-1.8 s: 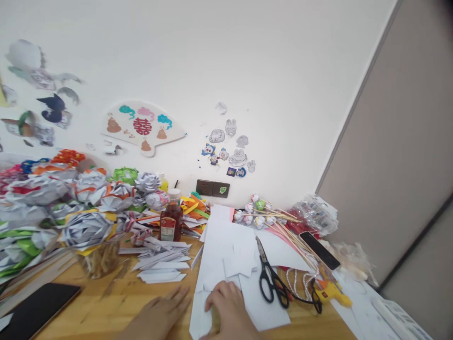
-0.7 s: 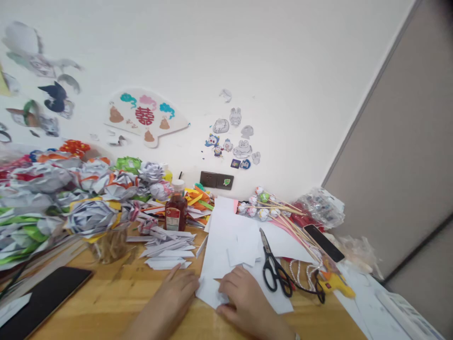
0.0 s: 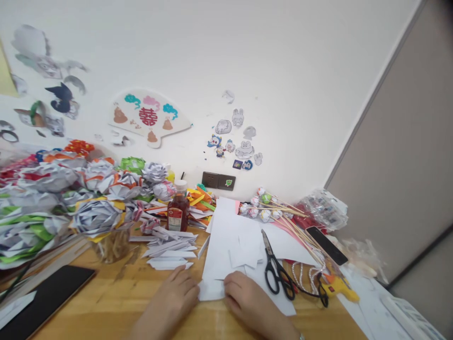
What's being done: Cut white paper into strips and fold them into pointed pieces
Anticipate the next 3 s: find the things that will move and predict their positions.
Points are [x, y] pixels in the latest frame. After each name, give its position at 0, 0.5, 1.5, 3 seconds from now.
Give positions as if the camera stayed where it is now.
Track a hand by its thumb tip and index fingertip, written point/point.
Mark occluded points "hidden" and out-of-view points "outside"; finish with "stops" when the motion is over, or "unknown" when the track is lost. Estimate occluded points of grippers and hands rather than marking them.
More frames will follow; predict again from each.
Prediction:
left hand: [199, 287]/[194, 300] [199, 295]/[198, 300] [197, 288]/[200, 297] [194, 287]/[199, 290]
right hand: [228, 295]/[223, 298] [227, 301]/[225, 300] [225, 293]/[223, 296] [219, 293]/[220, 297]

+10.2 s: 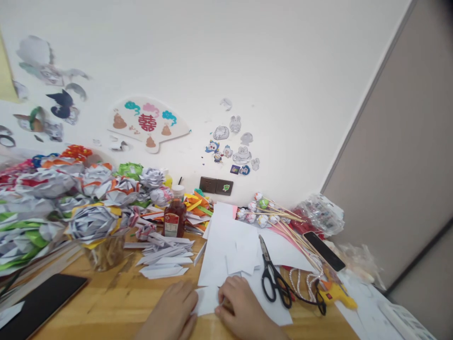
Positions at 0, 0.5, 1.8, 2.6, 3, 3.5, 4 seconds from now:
left hand: [189, 312]/[198, 314] [189, 314]/[198, 314] [193, 312]/[212, 302] [197, 311]/[211, 301] [194, 312]/[210, 302] [193, 309]/[204, 306] [192, 311]/[197, 319]
right hand: [221, 311]/[220, 305] [221, 308]/[219, 305] [223, 300]/[216, 301] [221, 300]/[214, 288] [224, 296]/[213, 291] stops

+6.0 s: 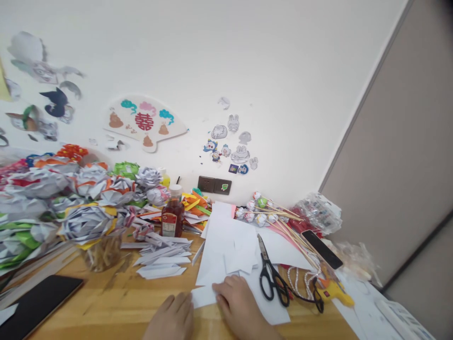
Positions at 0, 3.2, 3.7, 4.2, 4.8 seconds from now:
small white folded paper piece: [204, 297] [204, 296] [204, 297] [204, 300] [200, 311]
right hand: [221, 296]/[212, 295] [222, 297]/[212, 293] [219, 299]/[212, 296] [217, 304]/[213, 310] [213, 325]/[208, 330]

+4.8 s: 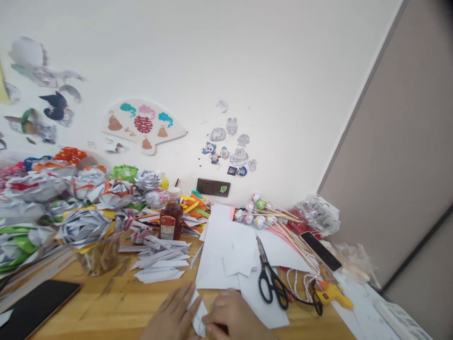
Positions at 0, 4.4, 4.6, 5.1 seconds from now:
small white folded paper piece: [199, 315] [202, 308] stops
left hand: [188, 332]/[201, 302] [175, 313]/[187, 318] [177, 311]/[189, 316] [189, 306]/[200, 313]
right hand: [211, 329]/[207, 334] [212, 313]/[214, 312] [211, 309]/[214, 312] [211, 314]/[207, 306]

